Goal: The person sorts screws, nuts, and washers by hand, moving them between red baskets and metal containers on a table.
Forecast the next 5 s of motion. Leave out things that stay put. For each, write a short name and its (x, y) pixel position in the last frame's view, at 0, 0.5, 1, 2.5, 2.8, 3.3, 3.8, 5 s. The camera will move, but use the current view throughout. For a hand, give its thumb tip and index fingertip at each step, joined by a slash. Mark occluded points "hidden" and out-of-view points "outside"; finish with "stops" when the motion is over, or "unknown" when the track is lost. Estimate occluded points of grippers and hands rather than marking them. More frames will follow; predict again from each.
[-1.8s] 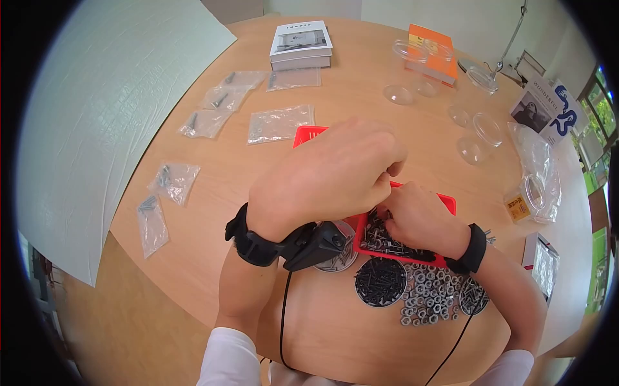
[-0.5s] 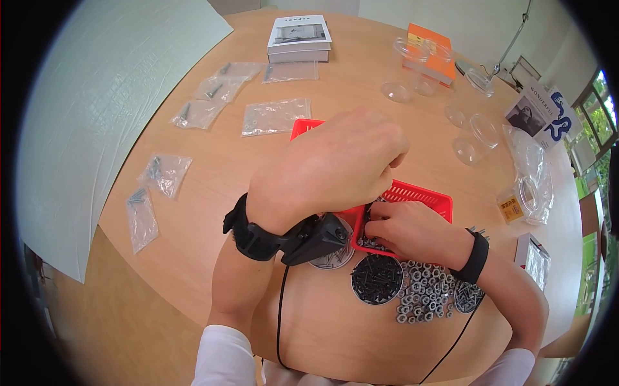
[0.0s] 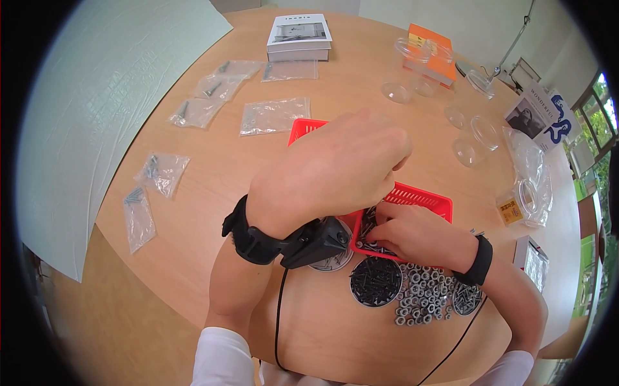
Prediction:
handful of silver nuts: hidden hidden hidden hidden hidden (392, 236) (394, 232) (433, 286)
left hand: (375, 165)/(378, 161) (376, 167)/(377, 165) (378, 175)/(382, 176) (367, 236)/(372, 236) (366, 237)/(371, 236) (385, 233)/(392, 232) (387, 231)/(398, 227) (427, 291)/(441, 282)
right hand: (382, 245)/(371, 239) (379, 242)/(378, 237) (388, 237)/(384, 236) (465, 275)/(464, 269) (472, 288)/(473, 282) (450, 303)/(452, 298) (445, 298)/(447, 293) (451, 293)/(451, 287)

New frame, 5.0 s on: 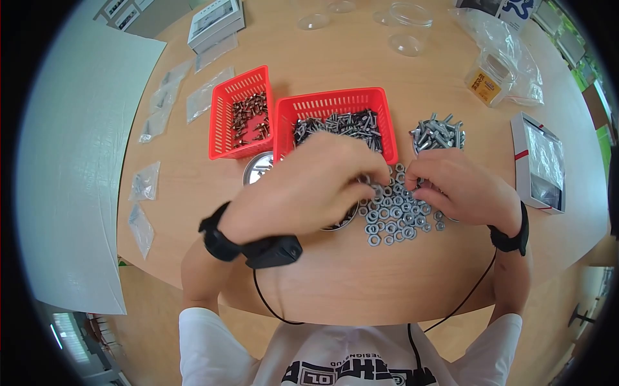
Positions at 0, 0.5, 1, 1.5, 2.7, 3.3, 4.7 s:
left hand: (363, 193)/(379, 178) (375, 201)/(380, 191) (385, 195)/(392, 182) (389, 197)/(391, 189) (381, 224)/(387, 218) (326, 152)/(335, 126) (318, 151)/(325, 133)
right hand: (418, 194)/(415, 186) (413, 182)/(411, 174) (437, 181)/(434, 178) (427, 188)/(426, 182) (422, 180)/(421, 169) (413, 154)/(406, 142) (379, 145)/(366, 123)

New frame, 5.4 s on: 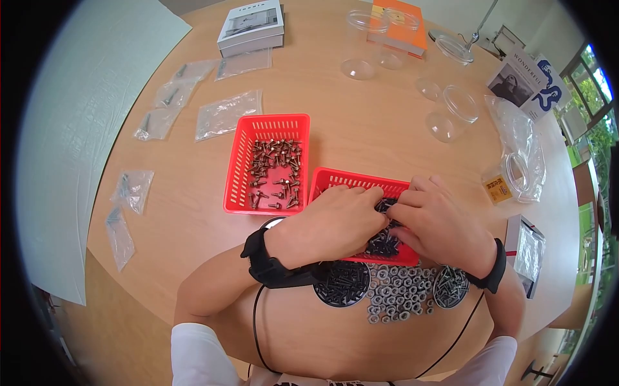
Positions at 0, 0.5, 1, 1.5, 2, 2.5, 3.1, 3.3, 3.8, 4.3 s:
handful of silver nuts: hidden hidden hidden hidden hidden hidden hidden hidden (361, 182) (364, 198)
left hand: (359, 241)/(370, 223) (356, 227)/(365, 213) (350, 245)/(362, 234) (343, 238)/(345, 229) (347, 227)/(349, 226) (350, 239)/(353, 231) (354, 230)/(350, 225) (362, 211)/(360, 207) (375, 166)/(370, 180) (363, 227)/(368, 227)
right hand: (397, 235)/(396, 222) (389, 233)/(392, 228) (389, 239)/(389, 233) (388, 230)/(386, 228) (390, 229)/(386, 225) (387, 254)/(372, 246) (375, 246)/(368, 239) (380, 240)/(370, 234) (376, 247)/(366, 240) (398, 243)/(389, 237)

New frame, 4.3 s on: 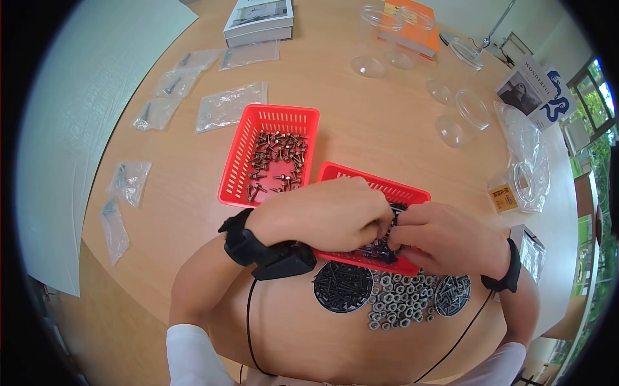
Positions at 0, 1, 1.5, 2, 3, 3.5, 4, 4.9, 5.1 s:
handful of silver nuts: (374, 203) (376, 233) (360, 188) hidden hidden hidden hidden hidden hidden
left hand: (370, 233)/(375, 232) (373, 240)/(366, 231) (391, 168)/(379, 194) (383, 243)/(383, 235) (370, 248)/(383, 237) (362, 231)/(368, 225) (365, 244)/(370, 234) (372, 187)/(371, 193) (380, 205)/(379, 210)
right hand: (405, 251)/(397, 245) (423, 235)/(418, 226) (421, 231)/(419, 222) (433, 241)/(432, 231) (426, 250)/(428, 242) (415, 252)/(415, 249) (411, 249)/(407, 245) (410, 223)/(403, 214) (427, 213)/(418, 203)

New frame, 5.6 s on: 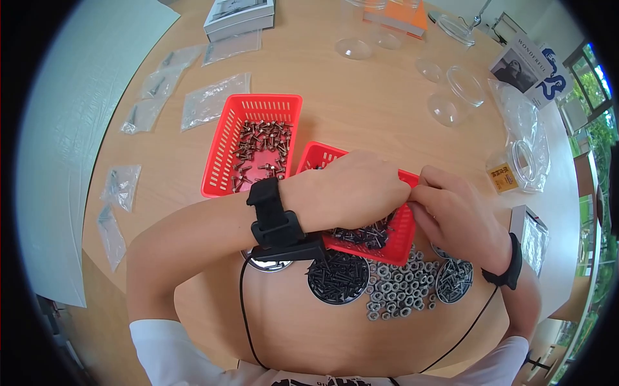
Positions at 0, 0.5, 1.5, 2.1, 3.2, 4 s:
red basket of mixed black and silver screws: (356, 203) (361, 206) (353, 219) stops
handful of silver nuts: hidden hidden hidden (413, 271) (425, 282) hidden
left hand: (378, 203)/(372, 200) (374, 218)/(379, 198) (388, 307)/(381, 294) (403, 293)/(405, 281) (386, 305)/(414, 296) (373, 262)/(382, 242)
right hand: (417, 207)/(422, 205) (414, 210)/(415, 202) (418, 308)/(431, 300) (415, 303)/(423, 298) (419, 303)/(427, 297) (440, 300)/(445, 290)

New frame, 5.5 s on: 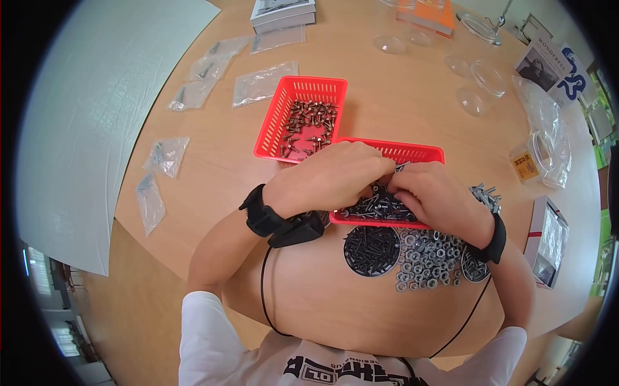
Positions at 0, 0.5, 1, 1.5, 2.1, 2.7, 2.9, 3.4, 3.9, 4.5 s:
left hand: (364, 191)/(375, 181) (359, 203)/(368, 186) (359, 206)/(369, 187) (376, 204)/(383, 195) (372, 206)/(377, 199) (362, 202)/(379, 196) (363, 200)/(377, 195) (360, 187)/(363, 179) (340, 192)/(348, 184) (349, 193)/(352, 188)
right hand: (401, 194)/(393, 188) (394, 204)/(390, 194) (393, 200)/(394, 193) (406, 232)/(411, 220) (378, 256)/(379, 247) (418, 207)/(414, 193) (405, 204)/(401, 191) (398, 207)/(398, 197) (400, 200)/(400, 188) (391, 196)/(391, 190)

